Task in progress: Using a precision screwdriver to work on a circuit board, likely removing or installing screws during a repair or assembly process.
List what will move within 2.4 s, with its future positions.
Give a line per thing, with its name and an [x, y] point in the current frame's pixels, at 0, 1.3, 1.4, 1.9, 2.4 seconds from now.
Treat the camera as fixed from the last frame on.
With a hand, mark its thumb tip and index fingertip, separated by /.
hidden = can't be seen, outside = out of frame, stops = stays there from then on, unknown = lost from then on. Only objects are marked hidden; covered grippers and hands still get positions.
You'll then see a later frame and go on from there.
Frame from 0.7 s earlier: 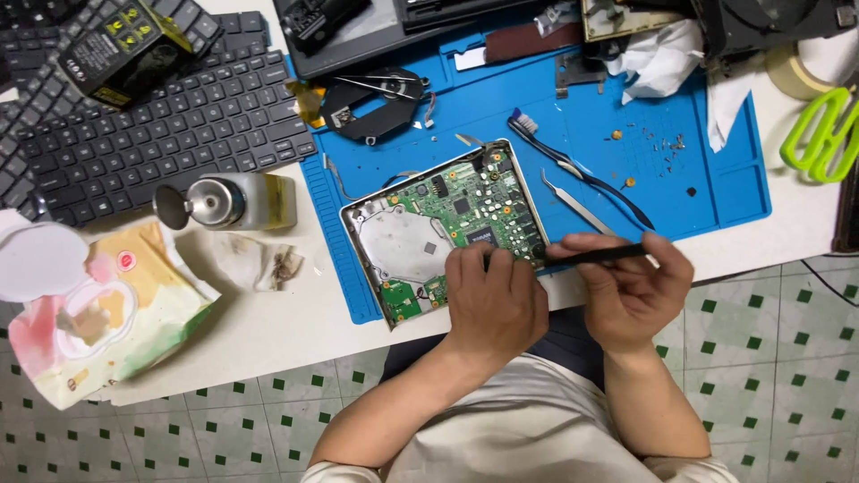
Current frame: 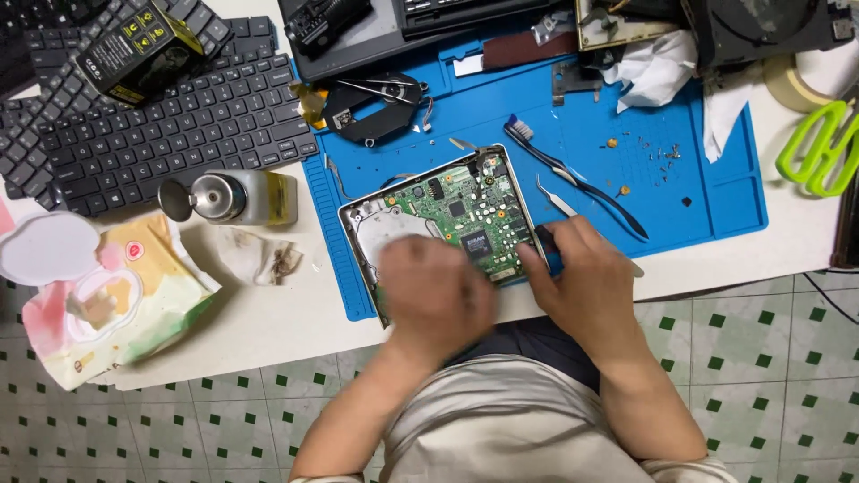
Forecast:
black precision screwdriver: [550, 248] [558, 243] [578, 233] [493, 68] [459, 91]
left hand: [463, 270]/[456, 272] [381, 169]/[387, 167] [363, 172]/[365, 173] [361, 165]/[362, 162] [362, 161]/[362, 156]
right hand: [519, 246]/[541, 238] [569, 258]/[544, 231] [582, 247]/[560, 218] [477, 88]/[527, 1] [449, 102]/[487, 50]

